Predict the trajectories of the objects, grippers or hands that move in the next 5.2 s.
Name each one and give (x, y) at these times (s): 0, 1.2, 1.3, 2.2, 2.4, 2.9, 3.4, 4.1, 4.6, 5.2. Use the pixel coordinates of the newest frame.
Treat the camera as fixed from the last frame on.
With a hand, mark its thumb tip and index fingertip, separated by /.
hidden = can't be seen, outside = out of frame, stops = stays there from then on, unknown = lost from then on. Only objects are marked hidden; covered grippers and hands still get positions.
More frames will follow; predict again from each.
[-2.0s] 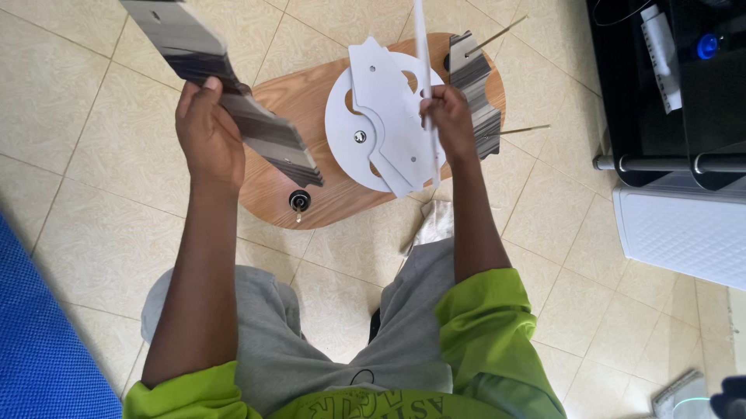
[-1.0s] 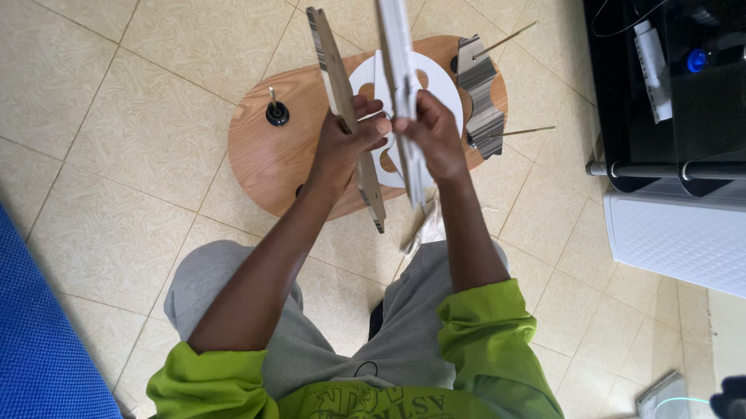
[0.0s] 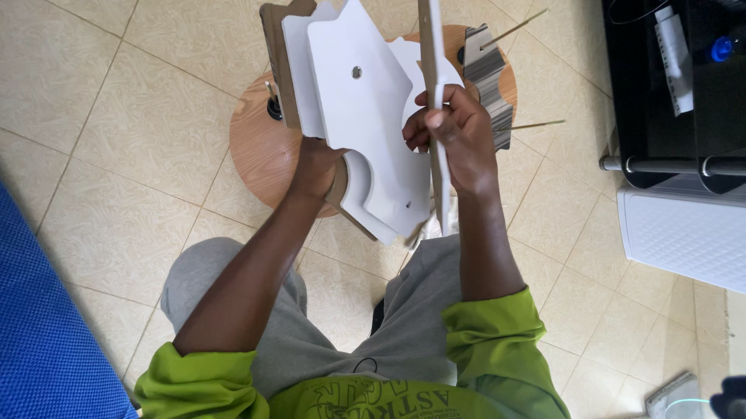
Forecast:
grey striped wood-grain panel: (286, 93) (295, 104) (290, 104) outside outside outside (2, 104) hidden hidden (263, 89)
white notched panel: (436, 111) (425, 118) (423, 118) (304, 139) (309, 143) (306, 149) (305, 152) (307, 158) (304, 181) (308, 196)
white notched panel: (373, 122) (368, 116) (366, 115) (117, 99) (134, 96) (173, 98) (178, 100) (211, 101) (240, 104) (352, 100)
white notched panel: (309, 99) (323, 115) (318, 115) (215, 107) (233, 100) (257, 105) (266, 109) (285, 109) (308, 137) (296, 94)
left hand: (355, 138)/(350, 112) (372, 162)/(362, 115) (365, 164)/(356, 111) (16, 86)/(49, 64) (31, 76)/(60, 64) (62, 64)/(96, 82) (68, 65)/(105, 84) (106, 61)/(133, 89) (161, 55)/(177, 60) (349, 116)/(347, 89)
right hand: (432, 116)/(422, 104) (426, 131)/(429, 107) (424, 133)/(427, 107) (323, 157)/(308, 127) (327, 158)/(315, 128) (319, 157)/(311, 133) (315, 165)/(309, 145) (314, 166)/(308, 142) (321, 159)/(323, 138) (362, 132)/(368, 107)

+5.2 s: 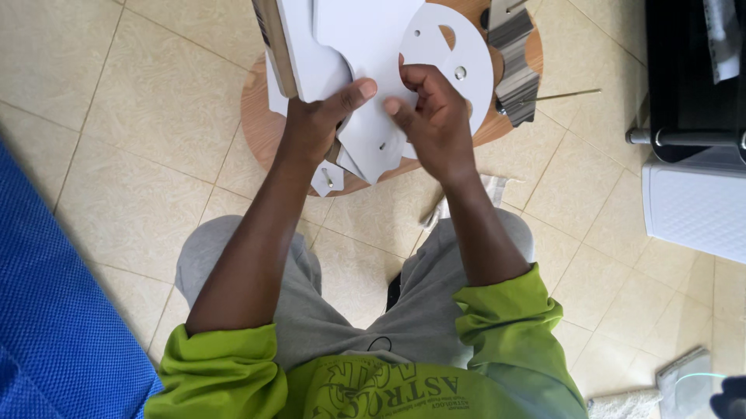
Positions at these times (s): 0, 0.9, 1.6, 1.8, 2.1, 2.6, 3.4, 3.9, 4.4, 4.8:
grey striped wood-grain panel: (277, 58) (429, 82) (456, 67) (468, 68) (469, 72) (489, 80) (469, 67) (358, 62) (426, 91) (427, 101)
white notched panel: (373, 70) (626, 69) (613, 59) (584, 47) (579, 49) (584, 53) (528, 60) stops
white notched panel: (312, 64) (375, 100) (390, 94) (393, 97) (393, 100) (402, 104) (395, 97) (378, 79) (469, 70) (458, 67)
left hand: (371, 88)/(367, 57) (389, 107)/(376, 76) (399, 108)/(388, 80) (402, 109)/(389, 78) (399, 111)/(385, 78) (411, 115)/(397, 83) (389, 89)/(391, 75) (396, 103)/(387, 87) (377, 86)/(386, 70) (396, 91)/(375, 75)
right hand: (384, 105)/(390, 77) (583, 39)/(611, 23) (571, 38)/(590, 17) (555, 49)/(575, 19) (556, 56)/(574, 25) (557, 50)/(587, 28) (615, 28)/(652, 18) (376, 130)/(386, 73) (452, 62)/(457, 30) (443, 79)/(474, 63)

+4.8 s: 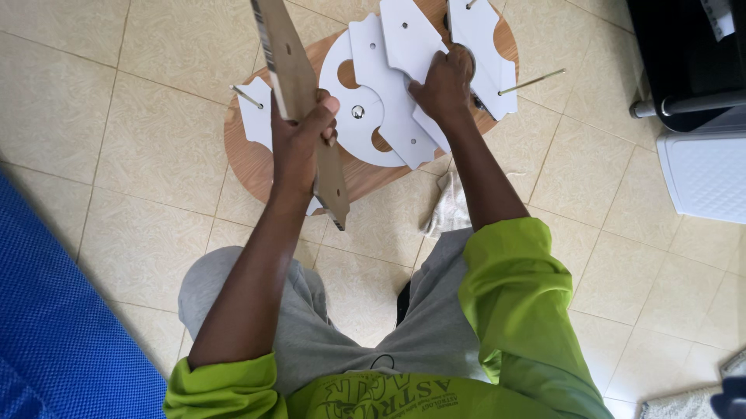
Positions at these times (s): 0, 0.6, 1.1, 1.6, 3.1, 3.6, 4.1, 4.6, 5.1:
grey striped wood-grain panel: (303, 111) (332, 100) (386, 88) (360, 98) (370, 102) stops
white notched panel: (484, 56) (484, 56) (484, 56) (484, 56) (502, 25) (575, 20) (395, 77) (570, 3) (549, 15)
left hand: (335, 105)/(318, 93) (339, 95)/(288, 77) (329, 92)/(277, 58) (292, 96)/(245, 52) (325, 143)/(294, 101) (330, 150)/(309, 105) (350, 102)/(332, 83) (324, 115)/(303, 75) (243, 110)/(198, 73)
right hand: (411, 84)/(440, 63) (344, 125)/(353, 63) (375, 100)/(407, 42) (350, 116)/(379, 68) (488, 50)/(520, 15) (533, 10)/outside (385, 110)/(413, 76) outside (519, 28)/(554, 11)

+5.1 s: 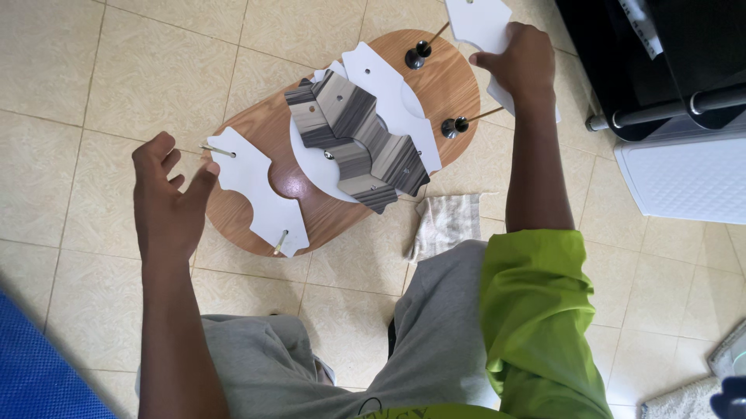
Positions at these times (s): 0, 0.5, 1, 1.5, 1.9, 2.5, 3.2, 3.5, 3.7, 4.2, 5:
white notched panel: (499, 52) (490, 68) (438, 88) stops
left hand: (215, 166)/(166, 135) (226, 166)/(178, 134) (222, 166)/(179, 134) (205, 149)/(199, 138) (186, 151)/(179, 132) outside outside outside outside outside outside
right hand: (474, 64)/(503, 47) (504, 77)/(506, 55) (500, 119)/(500, 110) (525, 84)/(522, 98) (497, 133)/(494, 123) (422, 332)/(423, 324) outside outside outside outside outside

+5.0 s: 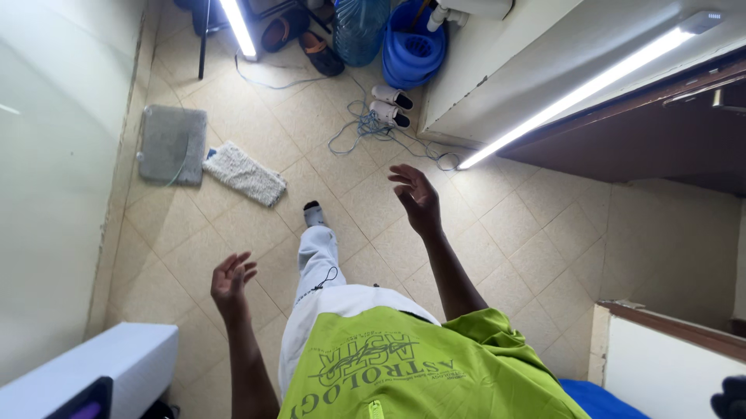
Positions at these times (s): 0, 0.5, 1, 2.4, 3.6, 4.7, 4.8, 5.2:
bunch of shiny metal spacers: hidden hidden hidden outside outside (438, 71) (426, 105) (414, 215)
left hand: (240, 266)/(235, 255) (335, 17)/(337, 4) outside outside outside (429, 60)/(428, 84) (418, 87)/(416, 111) (421, 209)/(407, 223)
right hand: (397, 189)/(401, 168) (454, 84)/(464, 73) outside outside outside (450, 73)/(458, 91) (436, 111)/(445, 137) (369, 237)/(370, 254)

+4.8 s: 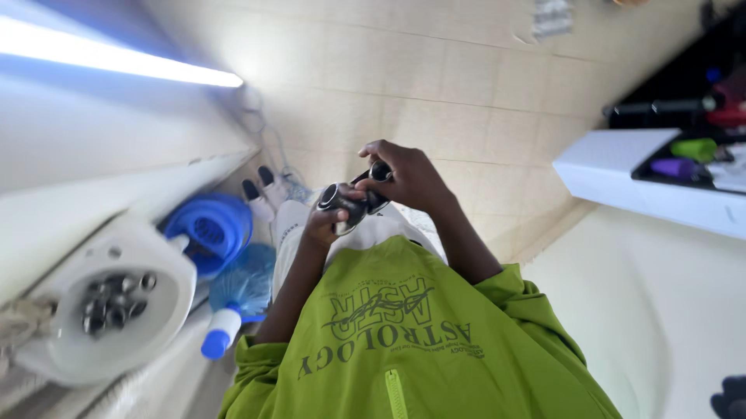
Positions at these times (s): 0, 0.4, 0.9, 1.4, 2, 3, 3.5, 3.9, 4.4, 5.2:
bunch of shiny metal spacers: (353, 198) (456, 108) outside outside outside outside outside outside outside outside
striped cloth: (552, 16) (552, 16) (552, 16) (552, 16) (552, 16) outside outside outside outside outside
left hand: (343, 219)/(357, 198) (448, 108)/(463, 106) outside outside outside outside outside outside outside outside
right hand: (359, 187)/(366, 154) (502, 126)/(505, 108) (614, 18)/(634, 4) outside (606, 4)/(604, 6) (581, 1)/(585, 10) outside outside outside outside

